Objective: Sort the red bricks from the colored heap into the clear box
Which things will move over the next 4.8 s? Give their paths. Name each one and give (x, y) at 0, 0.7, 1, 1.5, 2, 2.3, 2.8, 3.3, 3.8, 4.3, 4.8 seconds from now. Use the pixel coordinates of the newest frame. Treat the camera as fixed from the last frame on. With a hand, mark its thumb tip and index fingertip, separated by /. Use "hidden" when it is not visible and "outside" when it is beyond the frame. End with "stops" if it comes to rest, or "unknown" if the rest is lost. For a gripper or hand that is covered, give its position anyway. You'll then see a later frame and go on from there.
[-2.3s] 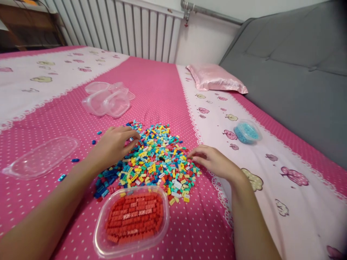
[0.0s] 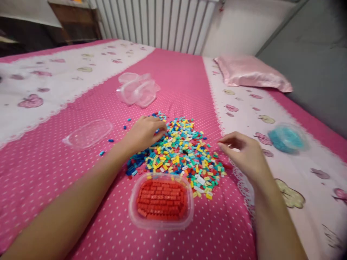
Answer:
small red brick: (218, 143) (174, 199) (174, 207) (179, 214) hidden hidden hidden hidden hidden hidden hidden
right hand: (216, 144)/(218, 143) (190, 194)/(173, 208) (187, 202)/(174, 216) (176, 208)/(189, 221) (184, 203)/(188, 215) (181, 204)/(185, 215) (188, 201)/(189, 210) (188, 198)/(190, 209) (191, 201)/(190, 209) (180, 191)/(191, 210) (177, 195)/(188, 214)

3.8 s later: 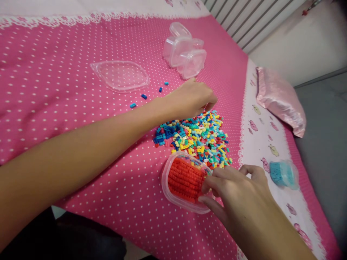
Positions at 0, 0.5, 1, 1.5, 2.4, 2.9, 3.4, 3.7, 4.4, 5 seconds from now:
small red brick: hidden hidden hidden hidden hidden hidden (217, 117) (218, 123) (179, 183) (174, 187)
left hand: (200, 107)/(205, 111) (201, 108)/(205, 111) (202, 106)/(205, 112) (202, 107)/(202, 110) (186, 100)/(189, 96) (184, 100)/(188, 102) (182, 96)/(185, 97) (184, 100)/(183, 95) (180, 101)/(184, 100) (182, 102)/(186, 100)
right hand: (208, 189)/(208, 196) (210, 178)/(208, 197) (211, 181)/(205, 199) (254, 156)/(251, 158) (222, 133)/(221, 124) (231, 132)/(227, 123) (216, 114)/(221, 112) (219, 119)/(223, 118) (189, 186)/(177, 188) (179, 188)/(172, 196)

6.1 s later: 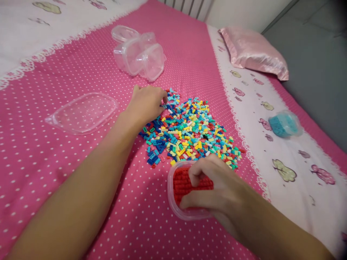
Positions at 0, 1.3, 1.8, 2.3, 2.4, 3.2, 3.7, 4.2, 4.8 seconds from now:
left hand: (162, 108)/(164, 103) (160, 106)/(165, 102) (159, 107)/(165, 103) (160, 107)/(166, 103) (160, 106)/(166, 103) (161, 106)/(165, 104) (158, 106)/(163, 106) (169, 109)/(174, 105) (166, 117)/(165, 118)
right hand: (186, 189)/(190, 207) (184, 193)/(181, 212) (185, 192)/(181, 210) (188, 190)/(188, 211) (188, 189)/(187, 211) (194, 183)/(194, 206) (233, 105)/(228, 110) (221, 119)/(213, 121) (217, 125)/(209, 125)

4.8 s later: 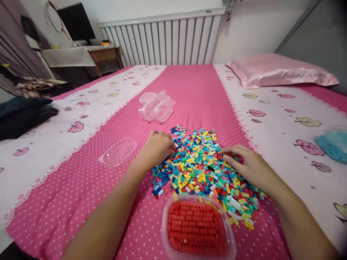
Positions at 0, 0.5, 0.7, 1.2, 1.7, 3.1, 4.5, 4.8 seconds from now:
small red brick: hidden hidden (193, 158) (196, 172) (194, 248) (185, 247) hidden hidden
left hand: (174, 150)/(174, 150) (176, 149)/(176, 149) (189, 158)/(192, 159) (196, 177)/(199, 160) (191, 175)/(193, 162) (186, 169)/(191, 160) (184, 169)/(189, 159) (183, 168)/(189, 159)
right hand: (223, 155)/(218, 154) (220, 154)/(215, 151) (203, 164)/(199, 156) (205, 178)/(200, 177) (207, 243)/(198, 253) (186, 231)/(185, 249) (185, 232)/(187, 243) (187, 229)/(190, 246)

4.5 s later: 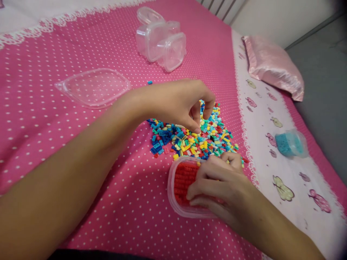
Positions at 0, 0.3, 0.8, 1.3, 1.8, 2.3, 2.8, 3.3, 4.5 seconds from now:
small red brick: hidden hidden hidden hidden hidden hidden (217, 124) (215, 190) (200, 200)
left hand: (196, 131)/(204, 121) (196, 129)/(203, 121) (186, 102)/(185, 103) (212, 132)/(215, 130) (208, 127)/(209, 123) (205, 127)/(202, 126) (222, 128)/(210, 130) (195, 183)/(204, 162) (194, 193)/(209, 165)
right hand: (188, 190)/(187, 199) (191, 188)/(194, 202) (273, 111)/(266, 114) (232, 126)/(224, 123) (221, 121)/(215, 115) (212, 122)/(205, 121) (218, 121)/(214, 123) (228, 198)/(218, 197) (214, 200)/(200, 206)

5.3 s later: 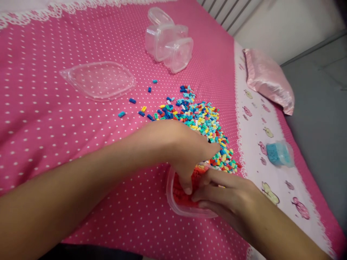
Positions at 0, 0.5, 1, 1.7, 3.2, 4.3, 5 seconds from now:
left hand: (191, 191)/(208, 163) (181, 188)/(205, 170) (180, 183)/(204, 163) (177, 173)/(201, 147) (216, 157)/(201, 166) (175, 198)/(187, 195) (187, 218)/(197, 188)
right hand: (200, 189)/(194, 205) (201, 196)/(192, 203) (208, 196)/(194, 202) (195, 196)/(191, 200) (238, 207)/(226, 193) (193, 204)/(202, 195) (194, 202)/(201, 191)

